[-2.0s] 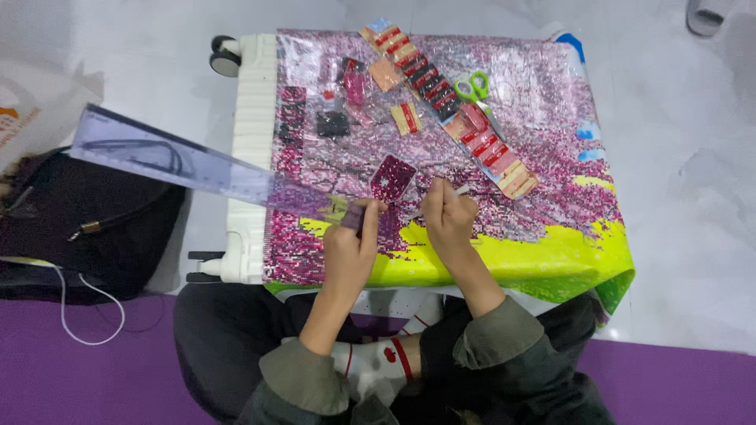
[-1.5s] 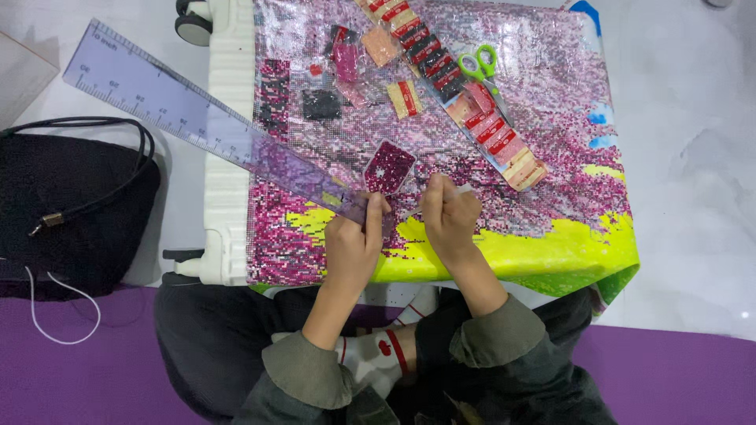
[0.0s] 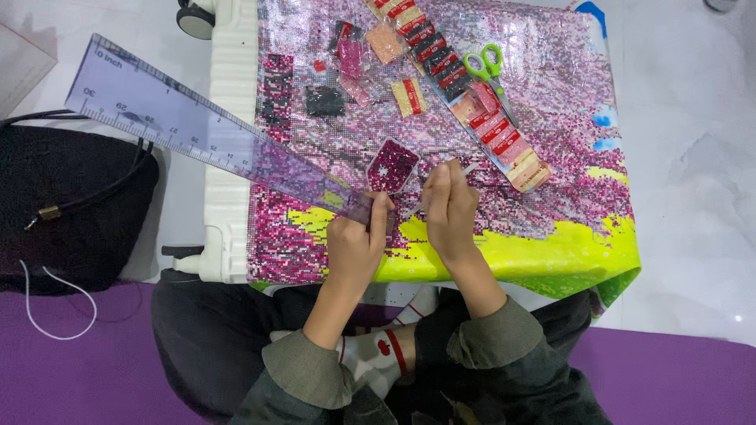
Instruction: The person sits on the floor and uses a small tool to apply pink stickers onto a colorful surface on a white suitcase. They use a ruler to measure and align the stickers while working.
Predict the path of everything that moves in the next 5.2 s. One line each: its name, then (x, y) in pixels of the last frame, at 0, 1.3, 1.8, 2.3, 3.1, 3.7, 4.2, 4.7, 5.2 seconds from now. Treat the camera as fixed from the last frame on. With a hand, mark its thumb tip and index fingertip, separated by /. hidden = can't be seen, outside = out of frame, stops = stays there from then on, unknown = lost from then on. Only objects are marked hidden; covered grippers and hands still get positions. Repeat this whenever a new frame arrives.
transparent purple ruler: (234, 144) (238, 142) (237, 142) (239, 142) (266, 110) (242, 121) (119, 380) (132, 346) (250, 119)
thin white applicator pen: (456, 176) (453, 184) (450, 192) (453, 192) (449, 200) (460, 194) (447, 189) (430, 175) (434, 166)
left hand: (382, 201)/(392, 215) (385, 202)/(393, 216) (385, 200)/(393, 216) (385, 201)/(393, 217) (390, 193)/(397, 213) (382, 202)/(390, 224) (254, 333)/(290, 334) (276, 323)/(304, 325) (370, 189)/(388, 210)
right hand: (447, 171)/(427, 192) (437, 173)/(424, 203) (435, 182)/(424, 208) (438, 178)/(425, 205) (435, 188)/(425, 184) (454, 174)/(445, 160) (430, 182)/(428, 184) (422, 158)/(421, 191) (424, 155)/(422, 192)

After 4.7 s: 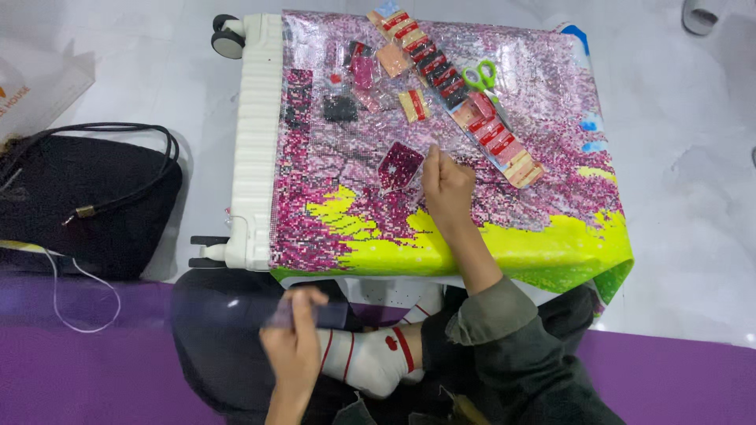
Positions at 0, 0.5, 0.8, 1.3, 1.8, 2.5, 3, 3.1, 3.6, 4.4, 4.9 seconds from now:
transparent purple ruler: (177, 307) (283, 115) (280, 109) (295, 103) (297, 99) (189, 319) (140, 358) (134, 356) (141, 351) (141, 350) (146, 336)
thin white applicator pen: (437, 168) (440, 160) (435, 157) (433, 156) (431, 160) (469, 171) (432, 276) (415, 259) (434, 250) (526, 256) (470, 242)
left hand: (300, 294)/(324, 300) (385, 176)/(400, 197) (389, 176)/(403, 196) (393, 173)/(405, 189) (394, 171)/(405, 188) (264, 290)/(290, 284) (218, 331)/(245, 322) (219, 334)/(244, 323) (219, 333)/(246, 322) (223, 324)/(246, 314) (228, 319)/(251, 312)
right hand: (429, 152)/(429, 182) (432, 149)/(429, 183) (430, 150)/(424, 184) (429, 150)/(424, 184) (422, 156)/(421, 185) (451, 165)/(441, 191) (402, 277)/(409, 236) (386, 274)/(393, 234) (419, 244)/(419, 203) (476, 239)/(488, 222) (460, 236)/(446, 214)

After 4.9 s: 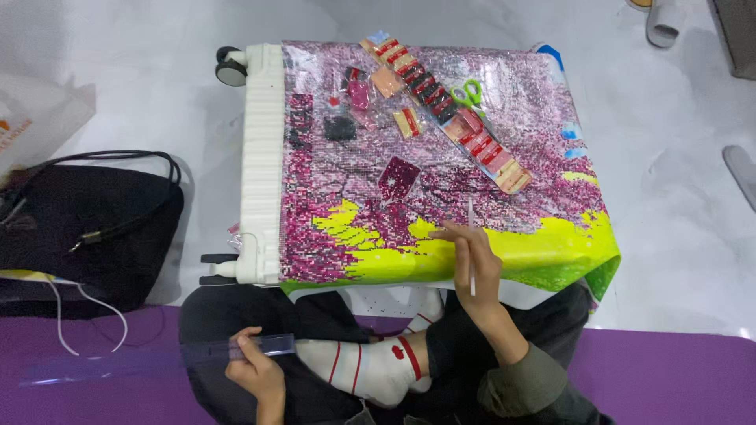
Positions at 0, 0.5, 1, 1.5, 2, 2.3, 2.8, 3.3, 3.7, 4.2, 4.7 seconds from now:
transparent purple ruler: (159, 359) (162, 350) (192, 318) (194, 317) (195, 316) (193, 315) (195, 316) (196, 312) (196, 314) (431, 252) (163, 366)
thin white applicator pen: (471, 248) (391, 347) (395, 359) (457, 277) (452, 278) (430, 266) (541, 325) hidden hidden hidden (435, 263)
left hand: (239, 338)/(261, 330) (249, 332)/(267, 328) (268, 322)/(276, 320) (271, 321)/(276, 327) (269, 322)/(275, 320) (269, 321)/(273, 325) (268, 321)/(276, 320) (269, 320)/(275, 325) (269, 319)/(277, 315) (384, 280)/(402, 244) (256, 336)/(253, 298)
right hand: (462, 242)/(447, 223) (381, 349)/(371, 336) (389, 355)/(369, 342) (446, 267)/(438, 244) (440, 271)/(427, 251) (415, 263)/(401, 237) (557, 328)/(523, 262) outside/(701, 383) (626, 423)/(621, 383) outside/(494, 403) (417, 268)/(406, 234)

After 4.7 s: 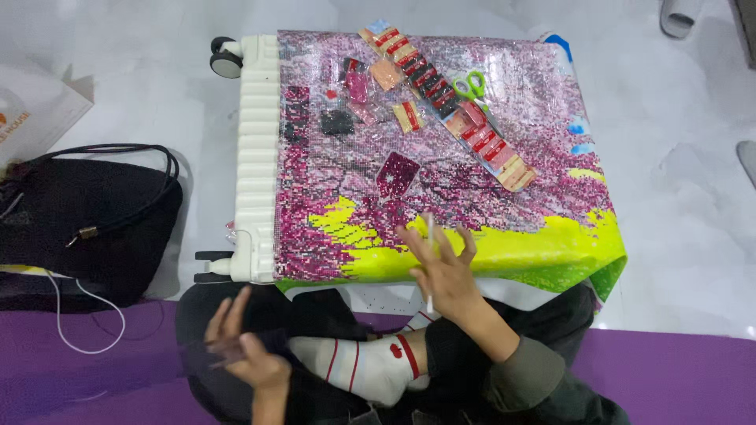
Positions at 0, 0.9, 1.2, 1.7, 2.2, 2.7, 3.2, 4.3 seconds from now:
transparent purple ruler: (148, 366) (132, 355) (130, 353) (131, 348) (133, 348) (140, 345) (135, 344) (146, 334)
thin white applicator pen: (430, 262) (420, 263) (449, 260) (448, 183) (434, 245) (442, 250) (431, 193) (409, 154)
left hand: (244, 336)/(242, 296) (226, 333)/(232, 307) (225, 333)/(233, 306) (227, 330)/(235, 305) (226, 330)/(237, 305) (229, 328)/(239, 304) (228, 327)/(239, 305) (233, 319)/(250, 303)
right hand: (411, 267)/(400, 232) (404, 264)/(393, 237) (434, 249)/(428, 212) (398, 178)/(409, 148) (410, 234)/(396, 203) (412, 237)/(415, 203) (394, 178)/(403, 157) (394, 134)/(405, 171)

